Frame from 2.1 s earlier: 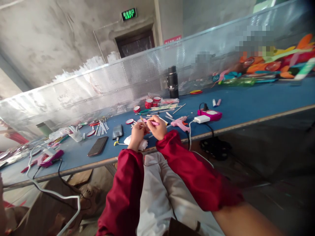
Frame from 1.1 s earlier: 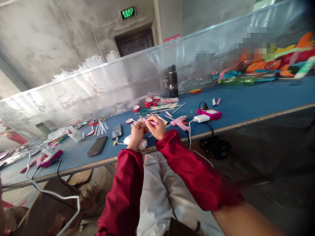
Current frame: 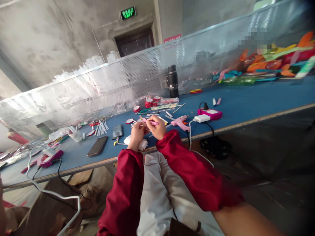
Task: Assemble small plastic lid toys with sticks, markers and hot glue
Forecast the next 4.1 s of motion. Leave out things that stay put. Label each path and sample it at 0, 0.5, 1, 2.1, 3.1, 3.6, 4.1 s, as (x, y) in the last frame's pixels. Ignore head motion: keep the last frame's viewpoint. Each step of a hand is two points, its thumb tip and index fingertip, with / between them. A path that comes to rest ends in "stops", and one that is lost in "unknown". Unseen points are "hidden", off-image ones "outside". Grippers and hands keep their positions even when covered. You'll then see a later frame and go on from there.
pink marker: (154, 123) (154, 123) (154, 122) (154, 123) (156, 121) (152, 122) (173, 109)
right hand: (148, 121)/(149, 124) (148, 121)/(149, 124) (148, 121)/(149, 124) (148, 121)/(150, 124) (151, 118)/(151, 119) (150, 121)/(146, 120) (174, 111)/(172, 107)

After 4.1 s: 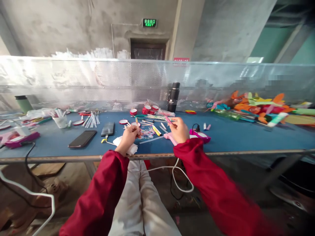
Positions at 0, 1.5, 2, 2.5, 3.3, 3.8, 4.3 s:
white marker with dark markings: hidden hidden hidden hidden (157, 128) (149, 131) (147, 133)

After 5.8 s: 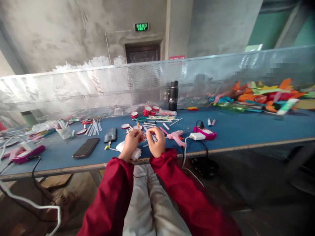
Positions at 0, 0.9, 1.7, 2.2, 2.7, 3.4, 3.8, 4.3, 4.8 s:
small lid toy with wooden sticks: (138, 130) (139, 130) (143, 132) (149, 135) (149, 134) (138, 129) stops
white marker with dark markings: (152, 135) hidden (156, 127) (147, 128) (147, 127) (153, 118) (147, 120) (162, 114) (158, 131)
left hand: (144, 132)/(143, 134) (145, 133)/(144, 135) (148, 134)/(148, 139) (152, 139)/(151, 144) (153, 138)/(150, 144) (143, 131)/(143, 135) (141, 131)/(142, 135) (144, 130)/(144, 134) (146, 130)/(144, 135)

